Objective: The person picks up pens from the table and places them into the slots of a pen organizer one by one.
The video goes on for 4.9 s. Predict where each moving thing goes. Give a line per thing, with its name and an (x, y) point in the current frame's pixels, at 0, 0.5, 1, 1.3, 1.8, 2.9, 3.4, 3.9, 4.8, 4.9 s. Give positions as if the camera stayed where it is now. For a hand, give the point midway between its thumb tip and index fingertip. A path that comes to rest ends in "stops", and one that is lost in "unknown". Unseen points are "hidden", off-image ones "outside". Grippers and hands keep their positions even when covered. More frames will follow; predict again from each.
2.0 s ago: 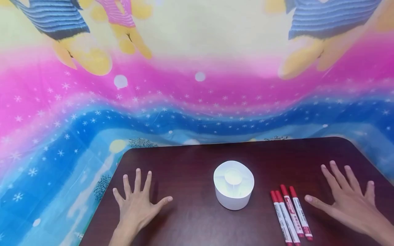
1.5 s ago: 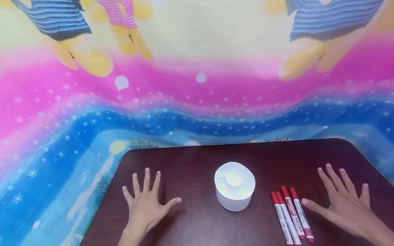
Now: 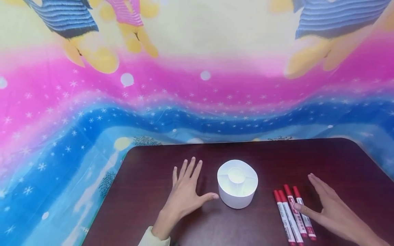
white marker with red cap: (305, 214) (305, 214) (305, 214) (305, 214) (304, 213) (301, 193) (287, 178) (276, 169) (262, 163) (261, 164)
left hand: (211, 178) (218, 176) (222, 177) (223, 177) (225, 179) (226, 180) (227, 179) stops
right hand: (306, 187) (305, 190) (305, 194) (304, 196) (302, 202) (303, 185) (290, 171) (280, 162) (267, 158) (267, 158)

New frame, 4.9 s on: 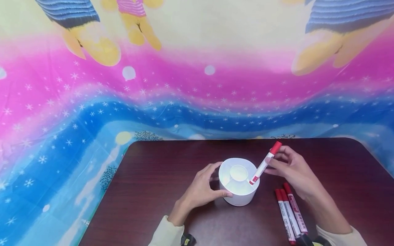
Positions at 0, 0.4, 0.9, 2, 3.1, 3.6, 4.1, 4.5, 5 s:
white marker with red cap: (265, 163) (264, 163) (260, 165) (249, 166) (242, 160) stops
right hand: (270, 157) (267, 157) (265, 157) (260, 158) (288, 173) (297, 180) (297, 184) (296, 188) (294, 189)

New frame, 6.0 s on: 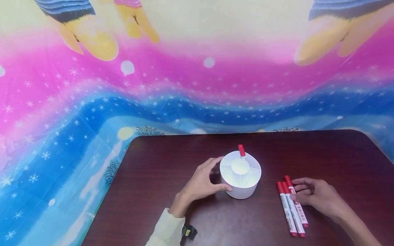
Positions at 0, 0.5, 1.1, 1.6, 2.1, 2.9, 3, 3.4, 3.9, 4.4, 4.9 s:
white marker with red cap: (296, 202) (300, 199) (296, 185) (285, 178) (279, 174) (274, 172) (273, 171) (272, 167) (271, 161) (269, 158) (268, 158)
right hand: (293, 190) (299, 188) (299, 175) (288, 170) (282, 167) (277, 164) (277, 163) (275, 159) (276, 154) stops

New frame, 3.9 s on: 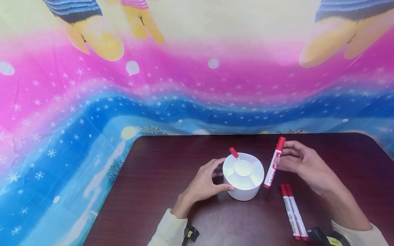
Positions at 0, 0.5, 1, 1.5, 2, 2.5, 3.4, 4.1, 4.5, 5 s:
white marker with red cap: (275, 163) (273, 159) (272, 159) (269, 162) (266, 163) (264, 164) (231, 157) stops
right hand: (280, 155) (279, 151) (279, 153) (275, 157) (269, 159) (267, 158) (267, 156) (285, 158) (294, 163) (299, 168)

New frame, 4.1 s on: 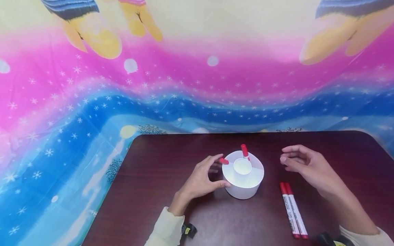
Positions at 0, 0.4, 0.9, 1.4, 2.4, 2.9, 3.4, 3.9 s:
right hand: (284, 156) (293, 162) (299, 167) (303, 174) (301, 190) (296, 194) (292, 196) (297, 194)

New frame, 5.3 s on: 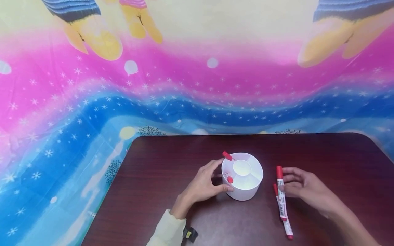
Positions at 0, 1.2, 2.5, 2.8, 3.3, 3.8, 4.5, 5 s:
white marker with red cap: (281, 193) (270, 182) (268, 166) (269, 163) (269, 159) (270, 157) (270, 153) (268, 156)
right hand: (282, 179) (271, 169) (271, 154) (272, 150) (274, 149) (276, 148) (278, 147) (273, 151)

